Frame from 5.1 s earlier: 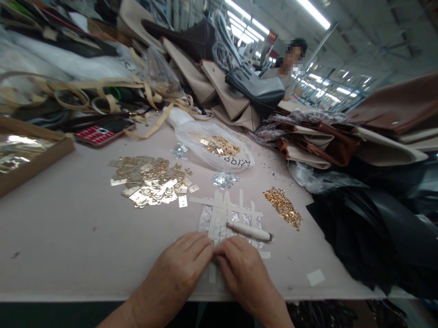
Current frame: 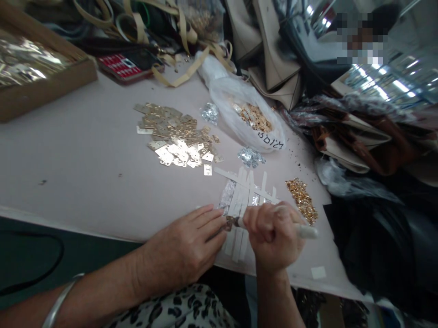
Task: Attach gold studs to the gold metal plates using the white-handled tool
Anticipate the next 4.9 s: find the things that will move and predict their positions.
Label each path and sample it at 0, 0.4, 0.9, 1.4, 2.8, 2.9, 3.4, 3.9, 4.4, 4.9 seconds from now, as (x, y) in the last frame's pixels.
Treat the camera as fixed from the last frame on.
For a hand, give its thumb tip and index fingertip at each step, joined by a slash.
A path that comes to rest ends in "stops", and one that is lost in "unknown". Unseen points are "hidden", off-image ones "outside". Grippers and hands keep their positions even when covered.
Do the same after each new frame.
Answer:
white-handled tool: (274, 227) (281, 237) (302, 257) (278, 232) (278, 229) (269, 224) (291, 152) (277, 203) (283, 218) (283, 218)
gold metal plate: (229, 221) (233, 228) (250, 250) (248, 234) (240, 234) (240, 234) (283, 141) hidden hidden hidden
left hand: (220, 243)/(228, 235) (221, 236)/(232, 234) (241, 246)/(236, 247) (231, 251)/(242, 241) (226, 253)/(220, 258) (226, 253)/(220, 258) (219, 246)/(220, 254) (206, 192)/(217, 191) (196, 169)/(209, 171) (215, 166)/(214, 161)
right hand: (283, 209)/(277, 240) (276, 215)/(272, 243) (316, 240)/(306, 265) (305, 214)/(293, 229) (263, 214)/(265, 233) (247, 218)/(248, 227) (278, 154)/(277, 147) (275, 206)/(276, 198) (306, 210)/(301, 204) (305, 205)/(299, 203)

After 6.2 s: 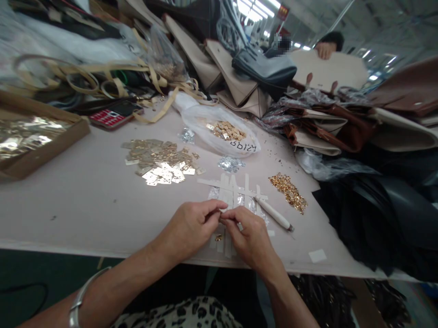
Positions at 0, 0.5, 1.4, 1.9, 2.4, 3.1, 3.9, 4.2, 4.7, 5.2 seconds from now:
white-handled tool: (274, 213) (274, 213) (274, 213) (274, 213) (274, 213) (274, 213) (274, 213) (265, 206) (250, 207) (245, 207)
gold metal plate: (222, 211) (219, 198) (219, 201) (217, 198) (215, 198) (213, 208) stops
gold stud: (222, 217) (223, 200) hidden hidden hidden hidden hidden hidden hidden hidden
small silver washer: hidden hidden hidden hidden (235, 168) (232, 188) (218, 208) hidden hidden hidden
left hand: (218, 215)/(228, 212) (217, 202)/(225, 189) (207, 215)/(223, 213) (214, 220)/(223, 215) (206, 219)/(223, 212) (212, 225)/(222, 218) (213, 226)/(221, 216) (210, 224)/(221, 216) (211, 224)/(222, 216) (211, 229)/(222, 218)
right hand: (226, 219)/(220, 222) (226, 205)/(220, 202) (243, 175)/(236, 172) (249, 174)/(241, 172) (240, 170)/(235, 167) (231, 190)/(236, 186) (233, 204)/(231, 201) (262, 206)/(263, 202) (273, 190)/(270, 209) (262, 188)/(264, 207)

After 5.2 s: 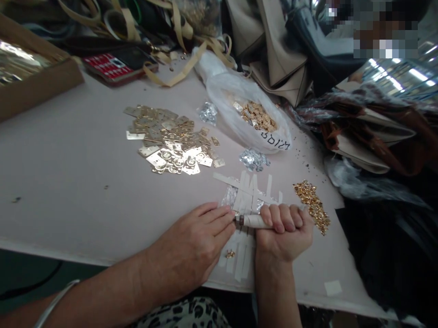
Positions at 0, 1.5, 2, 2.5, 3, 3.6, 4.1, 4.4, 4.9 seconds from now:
white-handled tool: (268, 221) (293, 229) (311, 253) (275, 225) (271, 224) (329, 251) (249, 220) (275, 173) (280, 202)
gold metal plate: (235, 220) (245, 226) (251, 233) (247, 229) (237, 223) (239, 224) (234, 222) (254, 174) hidden
left hand: (224, 243)/(238, 230) (229, 227)/(242, 225) (243, 233)/(238, 227) (227, 242)/(240, 236) (229, 243)/(238, 236) (223, 239)/(224, 244) (219, 241)/(223, 246) (221, 253)/(227, 257) (221, 246)/(226, 247)
right hand: (301, 206)/(296, 229) (299, 203)/(297, 235) (329, 230)/(322, 259) (303, 209)/(297, 229) (300, 207)/(298, 229) (260, 206)/(260, 224) (241, 225)/(236, 219) (262, 175)/(261, 176) (276, 202)/(279, 192)

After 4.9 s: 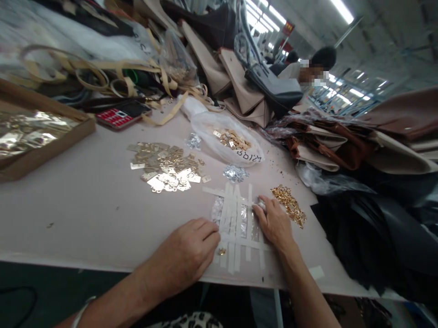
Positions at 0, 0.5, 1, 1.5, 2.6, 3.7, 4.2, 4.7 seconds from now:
white-handled tool: (262, 206) (271, 221) stops
gold metal plate: hidden hidden (181, 177) (200, 199) (232, 234) (223, 232) (222, 231) (222, 235)
gold stud: (222, 251) (224, 245) (226, 239) (229, 233) (232, 235) hidden hidden hidden
small silver washer: hidden hidden hidden hidden hidden (238, 178) (243, 185) (225, 233)
left hand: (214, 244)/(219, 246) (184, 189)/(186, 190) (183, 179)/(183, 181) (201, 195)/(198, 198) (228, 234)/(240, 233) (221, 248)/(228, 239) (221, 248)/(230, 239) (219, 251)/(227, 240)
right hand: (257, 206)/(260, 197) (223, 254)/(218, 256) (225, 249)/(221, 251) (233, 236)/(229, 236) (236, 238)/(231, 234) (242, 181)/(237, 179) (245, 186)/(244, 188) (229, 236)/(225, 238)

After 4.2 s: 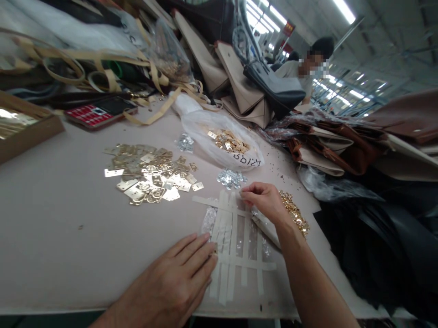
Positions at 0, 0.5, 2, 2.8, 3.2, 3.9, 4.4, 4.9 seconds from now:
white-handled tool: (267, 231) (267, 231) (267, 231) (270, 229) (260, 252) (247, 249) (253, 252) (246, 264)
small silver washer: (240, 193) (217, 253) (214, 254) hidden hidden hidden hidden hidden
right hand: (242, 194)/(241, 196) (222, 257)/(217, 259) (225, 255)/(223, 262) (270, 232)/(270, 223) (292, 231)/(283, 248) (266, 226)/(268, 251) (270, 228)/(268, 254) (236, 240)/(245, 268)

